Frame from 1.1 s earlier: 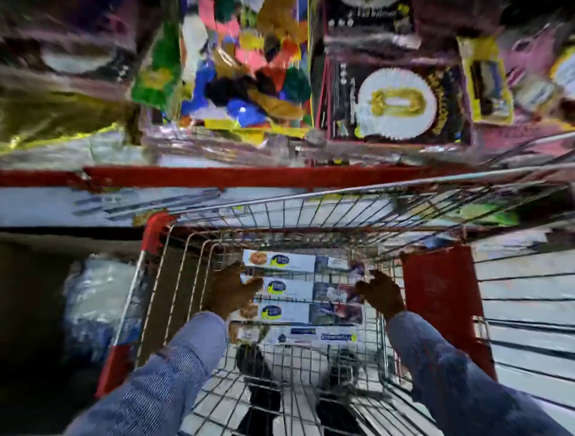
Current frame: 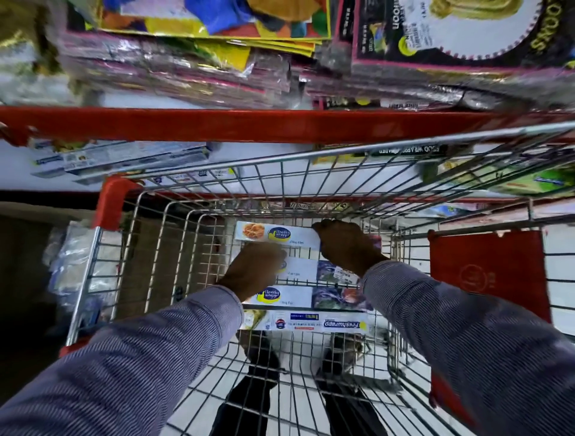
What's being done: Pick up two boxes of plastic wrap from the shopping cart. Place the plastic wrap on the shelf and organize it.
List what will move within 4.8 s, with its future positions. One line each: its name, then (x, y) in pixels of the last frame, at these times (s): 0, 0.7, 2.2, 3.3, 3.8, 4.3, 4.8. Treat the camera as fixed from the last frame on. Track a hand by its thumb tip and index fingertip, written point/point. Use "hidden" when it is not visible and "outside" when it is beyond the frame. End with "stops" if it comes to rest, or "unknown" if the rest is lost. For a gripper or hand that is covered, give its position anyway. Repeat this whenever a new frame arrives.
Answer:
left hand: (265, 277)/(273, 260) outside/(155, 261) unknown
right hand: (328, 244)/(317, 229) (434, 163)/(418, 50) unknown

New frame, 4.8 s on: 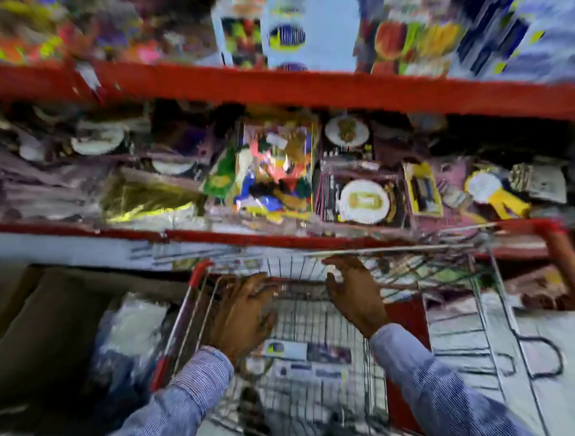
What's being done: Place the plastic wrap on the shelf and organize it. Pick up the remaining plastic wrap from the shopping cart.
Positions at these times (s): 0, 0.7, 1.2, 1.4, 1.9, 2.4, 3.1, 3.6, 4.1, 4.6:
light blue cling film box: (300, 352) (289, 350) (295, 323) (294, 305) (293, 152) outside outside outside stops
white Freshwrapp box: (296, 371) (286, 368) (294, 370) (299, 351) (299, 258) outside outside outside outside outside
left hand: (278, 311)/(280, 291) (271, 377)/(273, 375) (287, 363)/(285, 362) (282, 355)/(291, 342) (268, 275)/(295, 224) (297, 50)/outside (304, 23)/outside outside outside outside
right hand: (331, 276)/(324, 261) (297, 359)/(295, 338) (302, 336)/(302, 314) (296, 315)/(298, 293) (299, 168)/(295, 139) outside outside outside outside outside

